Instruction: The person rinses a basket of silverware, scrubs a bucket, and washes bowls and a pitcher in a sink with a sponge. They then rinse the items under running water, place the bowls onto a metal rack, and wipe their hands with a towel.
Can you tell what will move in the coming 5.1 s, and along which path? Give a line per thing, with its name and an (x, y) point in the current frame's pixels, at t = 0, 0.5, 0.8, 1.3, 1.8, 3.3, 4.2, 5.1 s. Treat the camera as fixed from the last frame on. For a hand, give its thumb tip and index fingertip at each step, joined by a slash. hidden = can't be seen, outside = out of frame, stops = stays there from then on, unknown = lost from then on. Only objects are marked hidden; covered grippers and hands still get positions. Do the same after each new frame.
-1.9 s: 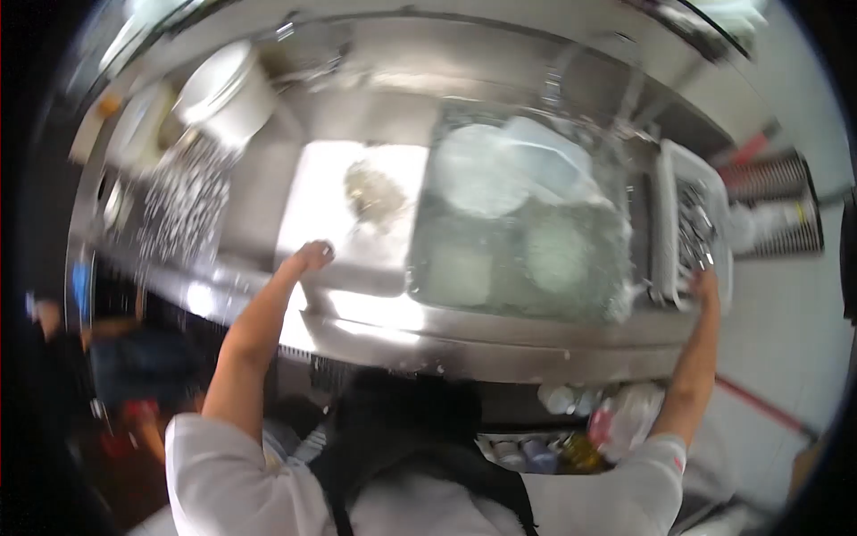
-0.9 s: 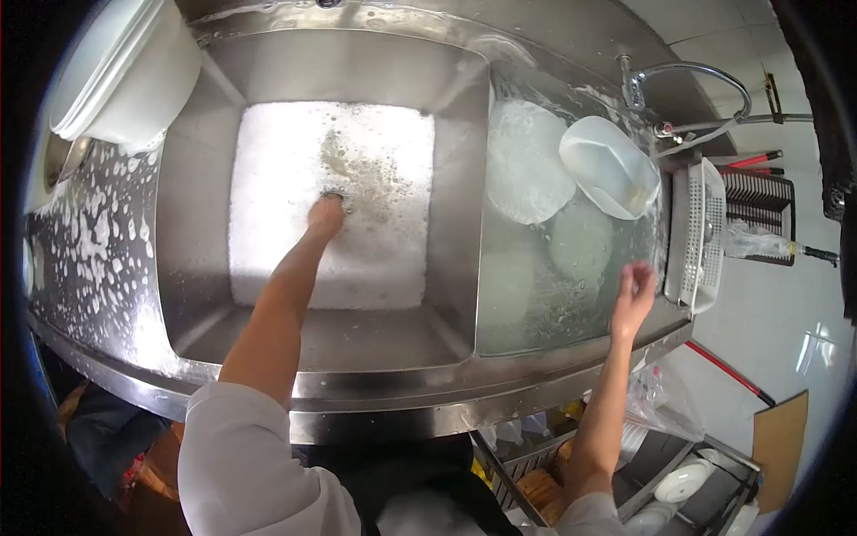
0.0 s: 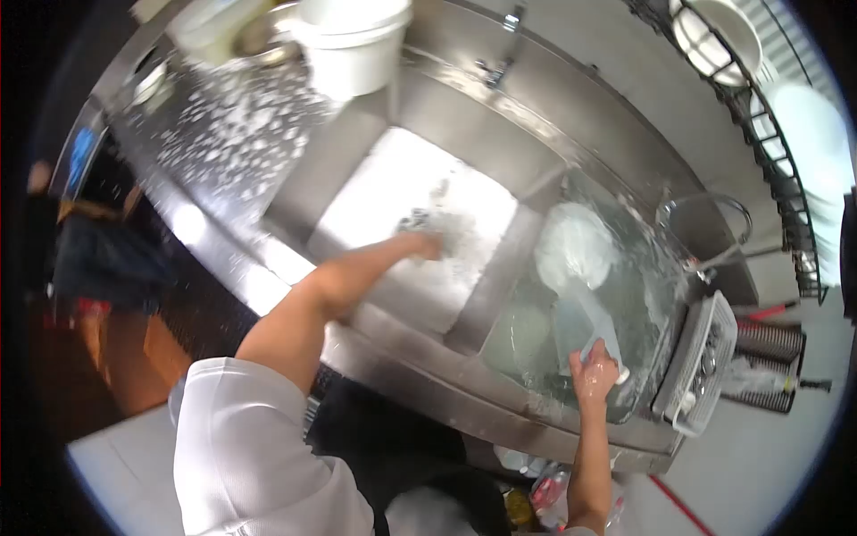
translucent cut plastic jug scoop: (587, 328) (553, 284) (415, 223) (300, 179) (273, 129) (541, 365) (587, 328) (611, 356)
small white square dish: (150, 80) (150, 80) (150, 80) (150, 80) (150, 80) (193, 97) (444, 200) (386, 199)
left hand: (441, 255)/(443, 249) (485, 231)/(497, 230) (350, 156)/(362, 153) (264, 146)/(261, 129) (148, 91)/(149, 82) (180, 112)/(179, 125) (411, 207)/(415, 210) (377, 211)/(383, 213)
right hand: (583, 351)/(595, 353) (584, 324)/(592, 334) (443, 247)/(447, 244) (301, 135)/(299, 151) (257, 106)/(258, 121) (554, 390)/(582, 397) (615, 359)/(624, 345) (639, 359)/(664, 354)

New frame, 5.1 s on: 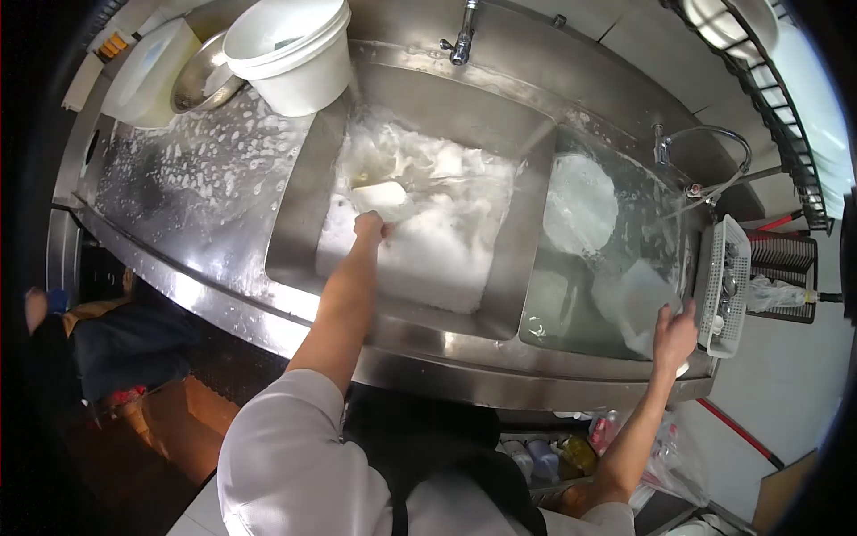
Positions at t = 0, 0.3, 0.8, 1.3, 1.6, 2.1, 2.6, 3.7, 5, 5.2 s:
translucent cut plastic jug scoop: (640, 306) (620, 300) (596, 302) (599, 303) (596, 301) (595, 302) (603, 225) (603, 316) (284, 246) (263, 226)
small white square dish: (380, 197) (377, 174) (378, 160) stops
small white square dish: hidden hidden hidden hidden hidden hidden (86, 231) (86, 231) (109, 184) (114, 180)
left hand: (375, 213)/(381, 214) (378, 193)/(384, 191) (373, 201)/(368, 188) (416, 226)/(416, 225) (414, 220)/(413, 218) (415, 196)/(414, 191) (399, 231)/(399, 232) (282, 384)/(287, 380) (113, 199)/(123, 201) (120, 195)/(125, 193)
right hand: (667, 306)/(689, 296) (629, 321)/(649, 307) (606, 329)/(625, 311) (606, 334)/(626, 316) (607, 333)/(624, 317) (611, 331)/(623, 317) (653, 236)/(652, 230) (629, 332)/(636, 307) (303, 262)/(315, 218) (274, 237)/(283, 186)

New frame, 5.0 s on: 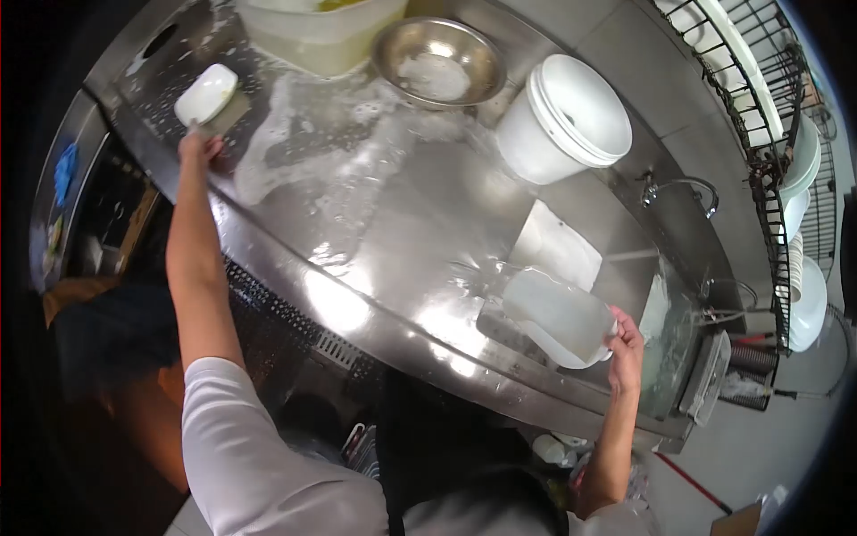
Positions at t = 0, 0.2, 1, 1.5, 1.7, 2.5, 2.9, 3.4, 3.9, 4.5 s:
translucent cut plastic jug scoop: (556, 316) (567, 301) (667, 383) (654, 370) (648, 371) (641, 380) (640, 376) (675, 346) (604, 308) (654, 253)
small white square dish: (206, 95) (206, 94) (549, 260) (533, 252) (530, 243) (535, 223) stops
stainless steel bowl: (438, 63) (438, 63) (438, 63) (438, 63) (438, 63) (438, 63) (438, 63) (438, 63) (438, 63) (435, 89)
left hand: (196, 119)/(206, 130) (200, 118)/(207, 119) (495, 262)/(495, 268) (505, 251)/(500, 257) (512, 248)/(502, 252) (532, 286)/(526, 286) (526, 287)/(521, 285) (641, 289)/(638, 293) (535, 173)/(530, 160) (497, 131)/(490, 122)
right hand: (608, 342)/(610, 310) (623, 327)/(626, 289) (671, 391)/(688, 383) (661, 385)/(670, 372) (659, 383)/(667, 373) (650, 391)/(657, 383) (650, 391)/(652, 381) (688, 374)/(692, 361) (637, 320)/(632, 312) (721, 228)/(706, 217)

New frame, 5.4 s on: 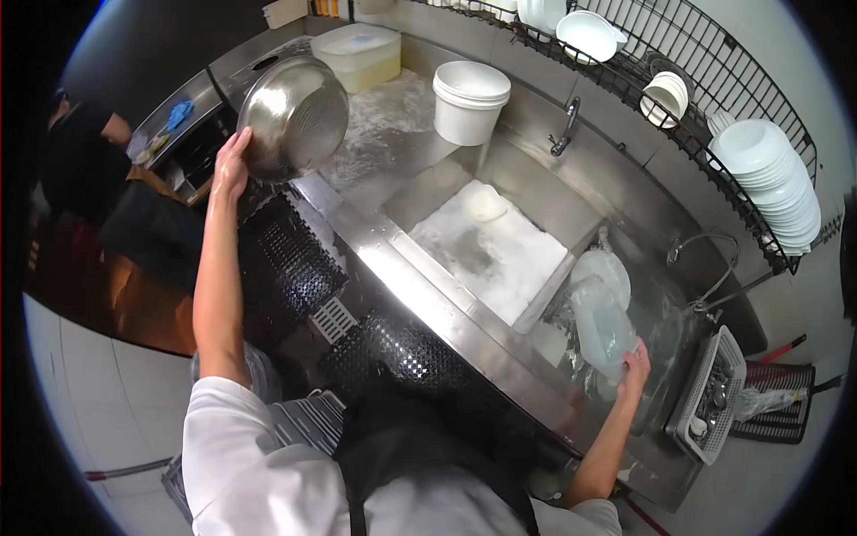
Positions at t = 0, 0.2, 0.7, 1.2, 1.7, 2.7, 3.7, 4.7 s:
translucent cut plastic jug scoop: (603, 326) (578, 288) (420, 168) (625, 382) (587, 302) (609, 358) (619, 300) (417, 54)
stainless steel bowl: (292, 118) (255, 179) (238, 279) (254, 299) (243, 296) (279, 155) (404, 88) (404, 88)
left hand: (249, 129)/(257, 126) (212, 190)/(220, 189) (208, 288)/(212, 292) (226, 299)/(230, 301) (216, 297)/(221, 297) (245, 170)/(244, 162) (378, 162)/(366, 150) (313, 118)/(301, 111)
right hand: (624, 354)/(634, 337) (608, 311)/(613, 291) (467, 158)/(461, 166) (641, 379)/(655, 367) (612, 323)/(617, 309) (616, 357)/(642, 351) (636, 333)/(642, 319) (419, 32)/(419, 34)

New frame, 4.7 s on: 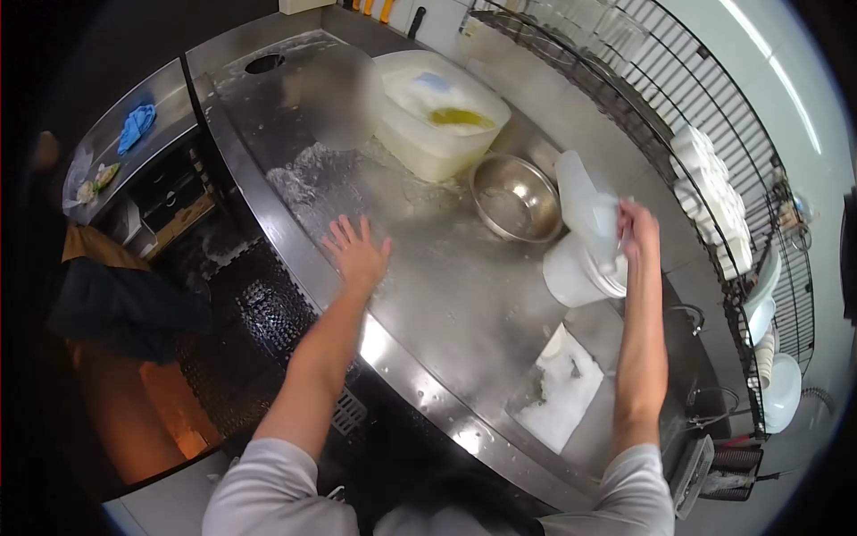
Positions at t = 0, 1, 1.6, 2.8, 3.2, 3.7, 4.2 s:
translucent cut plastic jug scoop: (589, 212) (638, 450) (638, 468) (637, 480) (639, 480) (661, 451) (661, 451)
left hand: (387, 241)/(360, 218) (487, 301)/(472, 274) (562, 399)/(549, 396) (535, 398)/(532, 394) (558, 391)/(554, 389) (630, 443)/(631, 437) (630, 444)/(638, 430)
right hand: (623, 201)/(623, 207) (659, 465)/(664, 463) (637, 489)/(656, 482) (631, 496)/(647, 486) (634, 495)/(651, 488) (650, 490)/(656, 487) (671, 496)/(671, 495)

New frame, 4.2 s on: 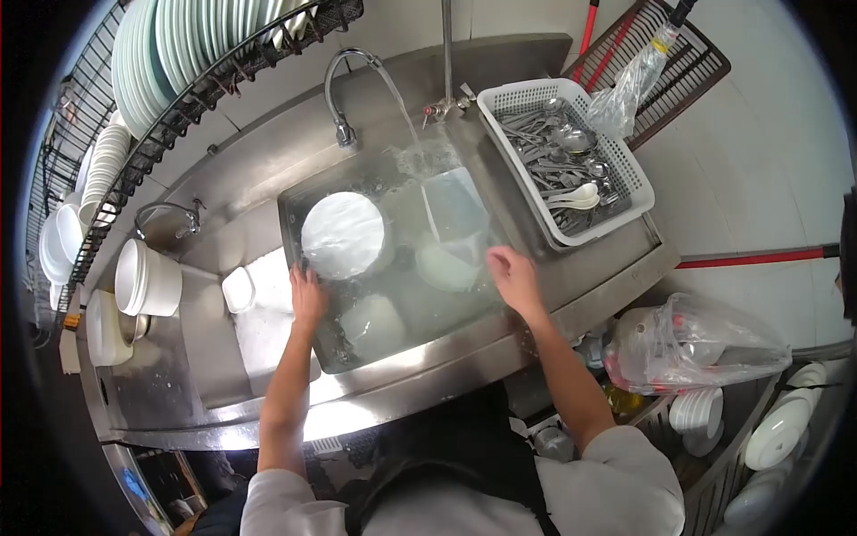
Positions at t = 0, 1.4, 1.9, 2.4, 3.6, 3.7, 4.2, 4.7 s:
left hand: (327, 289)/(316, 268) (282, 518)/(284, 517) outside outside outside outside (384, 300)/(383, 291) (399, 310)/(397, 305)
right hand: (490, 259)/(491, 253) (269, 380)/(266, 369) (212, 493)/(209, 491) outside unknown

